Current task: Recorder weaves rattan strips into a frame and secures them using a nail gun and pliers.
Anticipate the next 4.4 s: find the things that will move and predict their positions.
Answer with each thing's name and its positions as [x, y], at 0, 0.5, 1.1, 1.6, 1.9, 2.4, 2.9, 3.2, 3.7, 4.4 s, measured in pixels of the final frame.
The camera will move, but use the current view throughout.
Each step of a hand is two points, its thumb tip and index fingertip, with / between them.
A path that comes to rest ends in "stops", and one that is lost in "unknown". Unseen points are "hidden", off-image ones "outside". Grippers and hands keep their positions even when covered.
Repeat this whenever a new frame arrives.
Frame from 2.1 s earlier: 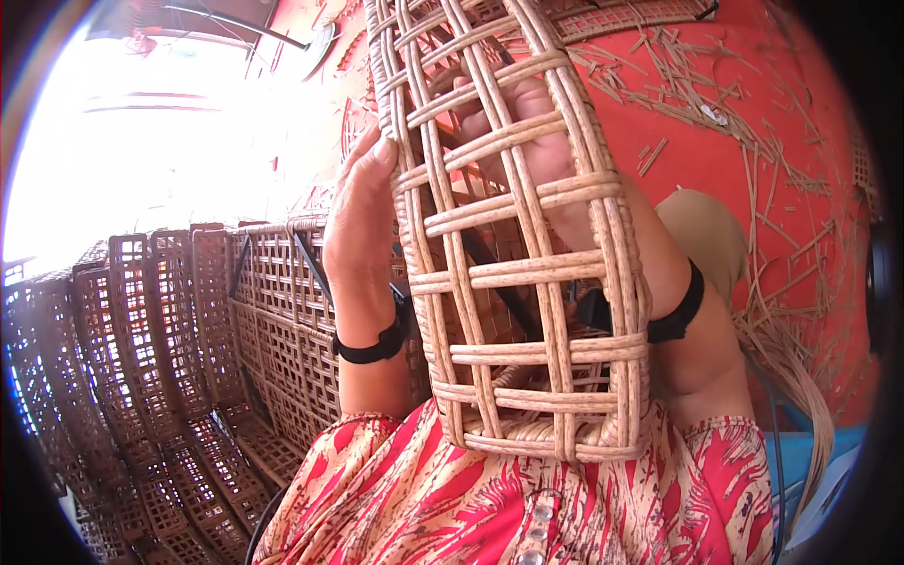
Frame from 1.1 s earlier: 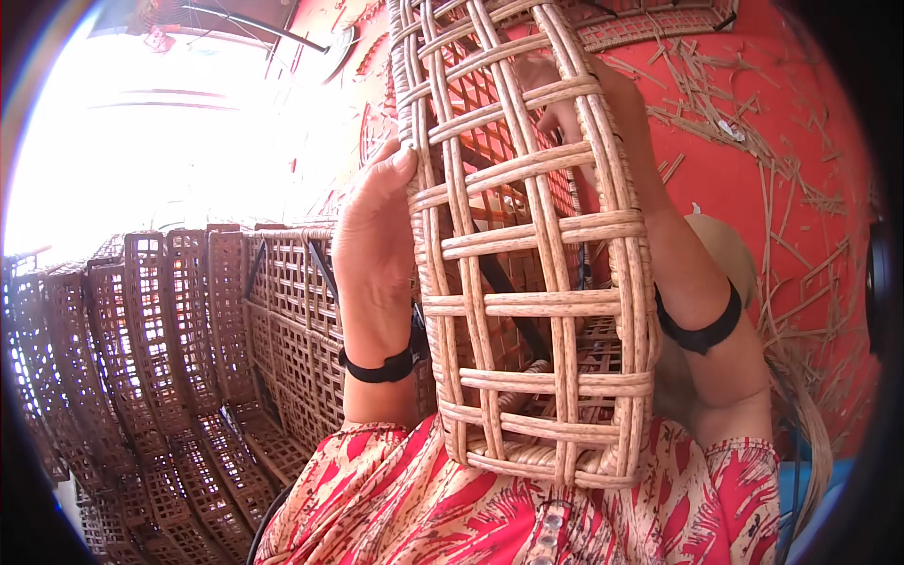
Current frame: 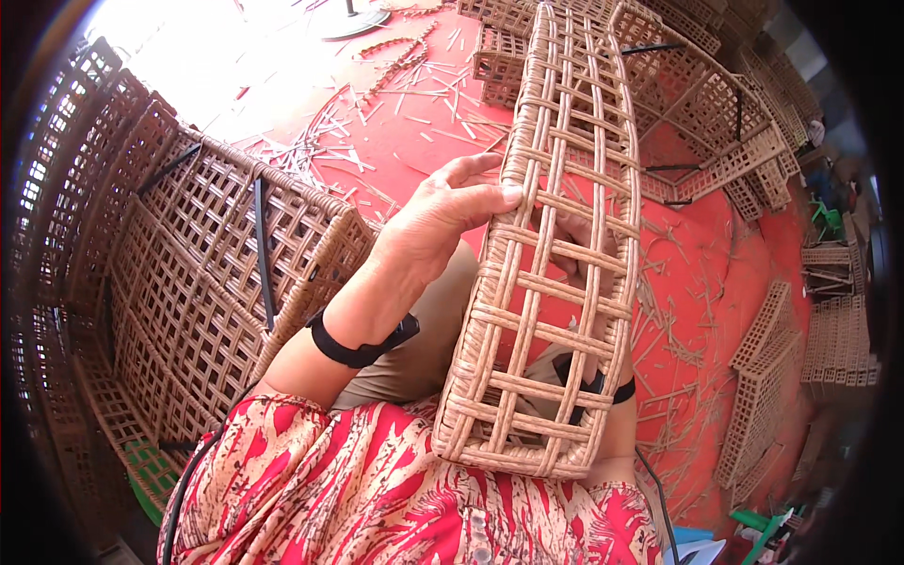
woven rattan frame: [562, 226] [566, 226] [573, 223] [574, 225] [569, 225] [573, 225] [574, 227] [580, 228] [580, 231] [574, 253]
thin rattan strip: hidden hidden hidden [527, 147] [499, 114] [498, 116] [457, 97] [457, 117] hidden hidden
left hand: [509, 191]/[501, 163] [519, 194]/[510, 165] [525, 196]/[515, 168] [526, 114]/[496, 134] [466, 46]/[456, 76] [467, 48]/[449, 89] [385, 17]/[382, 72] [376, 74]/[380, 109] [556, 162]/[522, 153] [563, 149]/[565, 170]
right hand: [565, 210]/[541, 204] [567, 212]/[544, 206] [566, 207]/[545, 202] [564, 193]/[546, 189] [563, 193]/[547, 188] [564, 190]/[550, 186] [567, 194]/[555, 190] [570, 194]/[558, 190] [574, 196]/[562, 193] [660, 408]/[660, 364]

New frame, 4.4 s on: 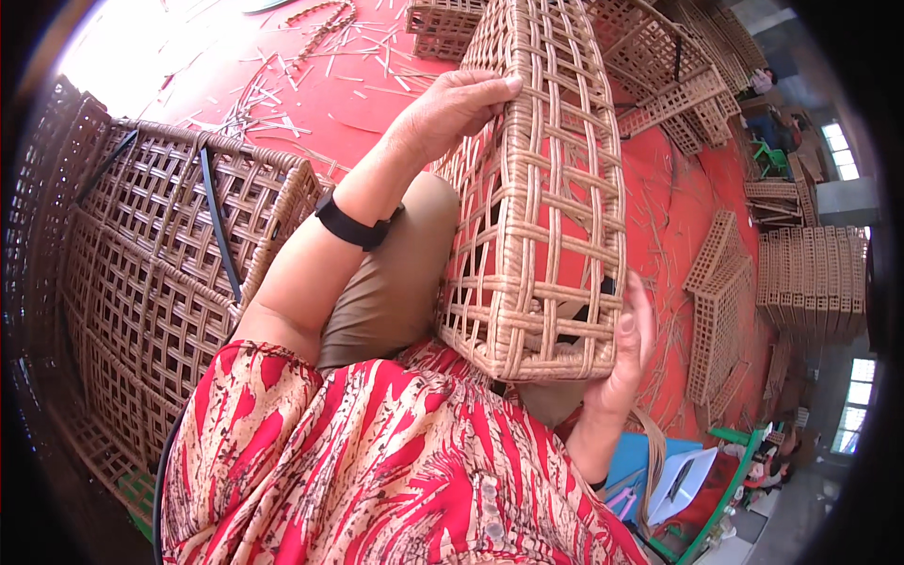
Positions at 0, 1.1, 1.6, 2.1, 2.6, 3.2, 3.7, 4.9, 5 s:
woven rattan frame: [537, 177] [551, 158] [532, 154] [572, 200] [554, 177] [512, 155] [486, 145] [500, 162] [499, 163]
grey pneumatic nail gun: hidden hidden hidden [624, 536] [596, 538] [681, 520] [655, 296] [679, 277] [680, 275]
left hand: [519, 81]/[519, 101] [576, 170]/[569, 196] [584, 212]/[590, 231] [551, 189]/[556, 202] [559, 215]/[564, 222] [569, 216]/[572, 232] [576, 226]/[574, 237] [587, 245]/[576, 254] [587, 246]/[576, 254]
right hand: [642, 315]/[630, 278] [711, 255]/[722, 236] [712, 217]/[713, 205] [668, 420]/[683, 412] [596, 533]/[608, 533] [684, 522]/[702, 512] [641, 356]/[656, 331] [674, 337]/[690, 292] [674, 337]/[689, 291]

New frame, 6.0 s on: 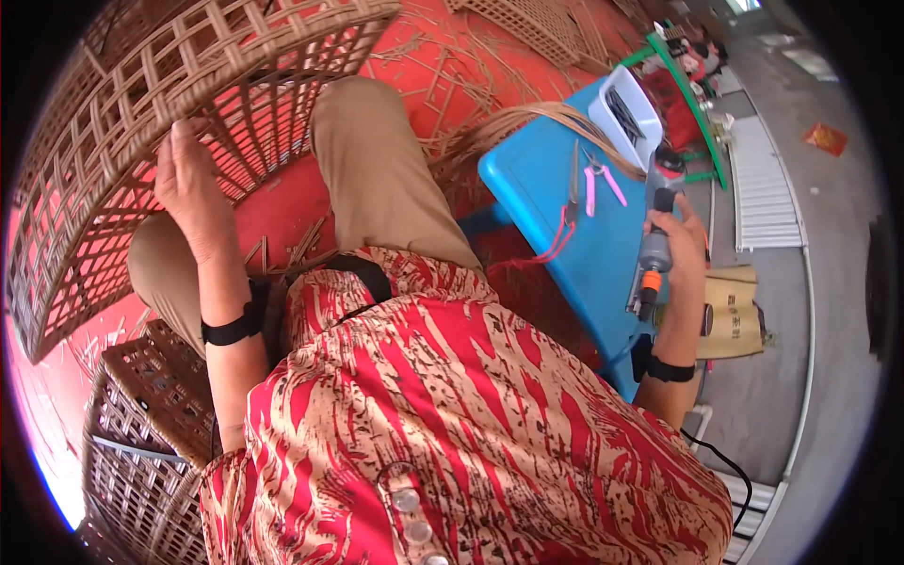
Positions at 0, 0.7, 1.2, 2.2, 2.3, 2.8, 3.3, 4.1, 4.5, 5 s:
woven rattan frame: [177, 127] [123, 173] [102, 185] [102, 185] [102, 185] [102, 185] [105, 184] [117, 175] [114, 177] [113, 181]
grey pneumatic nail gun: [658, 226] [643, 237] stops
pink-handled cutting pliers: [599, 178] [595, 179] [450, 68] [231, 90] [226, 91] [218, 88] [559, 63] [199, 93] [180, 93] [175, 92]
thin rattan strip: hidden [190, 140] [183, 210] [180, 183] [174, 180] [158, 212] hidden hidden hidden hidden
left hand: [177, 129]/[205, 120] [198, 152]/[226, 150] [270, 148]/[268, 95] [190, 154]/[223, 133] [184, 154]/[217, 134] [156, 173]/[188, 152] [175, 145]/[153, 130] [127, 113]/[131, 98] stops
right hand: [651, 215]/[657, 200] [596, 180]/[599, 173] [509, 122]/[476, 81] [252, 106]/[226, 37] [247, 107]/[222, 38] [257, 84]/[227, 41] [534, 73]/[567, 41] [251, 95]/[224, 36] [253, 77]/[215, 29] [254, 65]/[220, 34]

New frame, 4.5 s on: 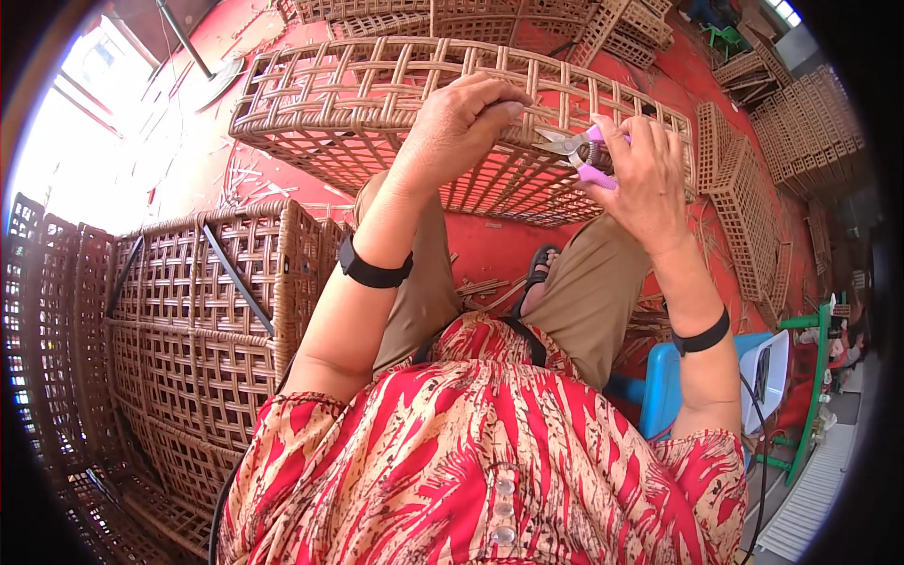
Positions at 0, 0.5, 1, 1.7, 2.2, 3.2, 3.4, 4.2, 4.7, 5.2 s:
pink-handled cutting pliers: [582, 153] [584, 151] [719, 305] [702, 432] stops
left hand: [515, 107]/[521, 98] [517, 109]/[520, 101] [540, 160]/[542, 119] [544, 160]/[546, 131] [448, 138]/[462, 97] [383, 136]/[382, 100] [382, 133]/[377, 105] [333, 135]/[320, 103] [342, 132]/[331, 81] [548, 162]/[558, 135]
right hand: [593, 173]/[604, 120] [598, 165]/[600, 123] [696, 306]/[740, 285] [657, 223]/[679, 197] [512, 145]/[514, 115] [418, 129]/[428, 108] [415, 124]/[424, 105] [630, 183]/[639, 151] [624, 176]/[631, 161] [582, 165]/[592, 145]

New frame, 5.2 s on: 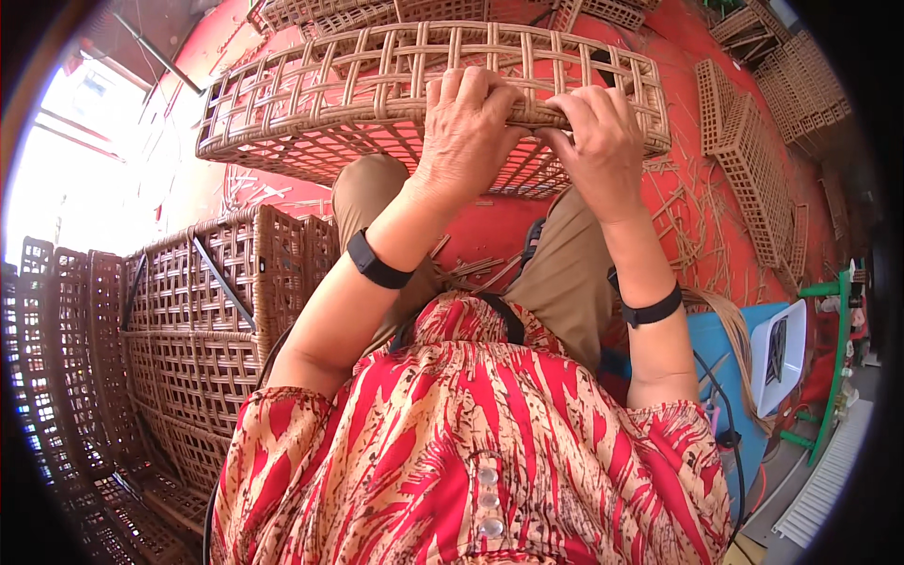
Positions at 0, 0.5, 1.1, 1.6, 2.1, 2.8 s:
woven rattan frame: [431, 107] [430, 106] [399, 113] [407, 110] [399, 110] [437, 106]
left hand: [515, 130]/[520, 100] [512, 126]/[516, 100] [394, 131]/[387, 94] [414, 123]/[411, 91] [366, 120]/[354, 79] [351, 128]/[350, 99]
right hand: [554, 129]/[558, 105] [548, 126]/[554, 111] [485, 127]/[477, 91] [464, 121]/[455, 90] [486, 130]/[474, 95] [534, 139]/[529, 102]

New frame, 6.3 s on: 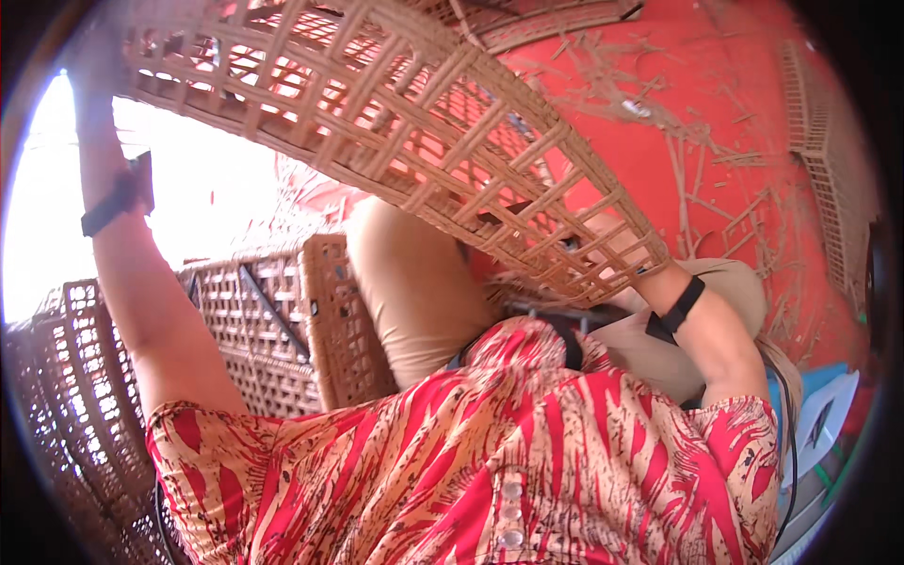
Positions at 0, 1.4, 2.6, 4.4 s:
woven rattan frame: [395, 134] [543, 65] [480, 59] [519, 189]
left hand: [120, 34]/[114, 25] outside outside [472, 178]/[451, 132]
right hand: [555, 192]/[541, 212] [735, 74]/[730, 44] [688, 54]/[680, 31] [644, 187]/[675, 139]

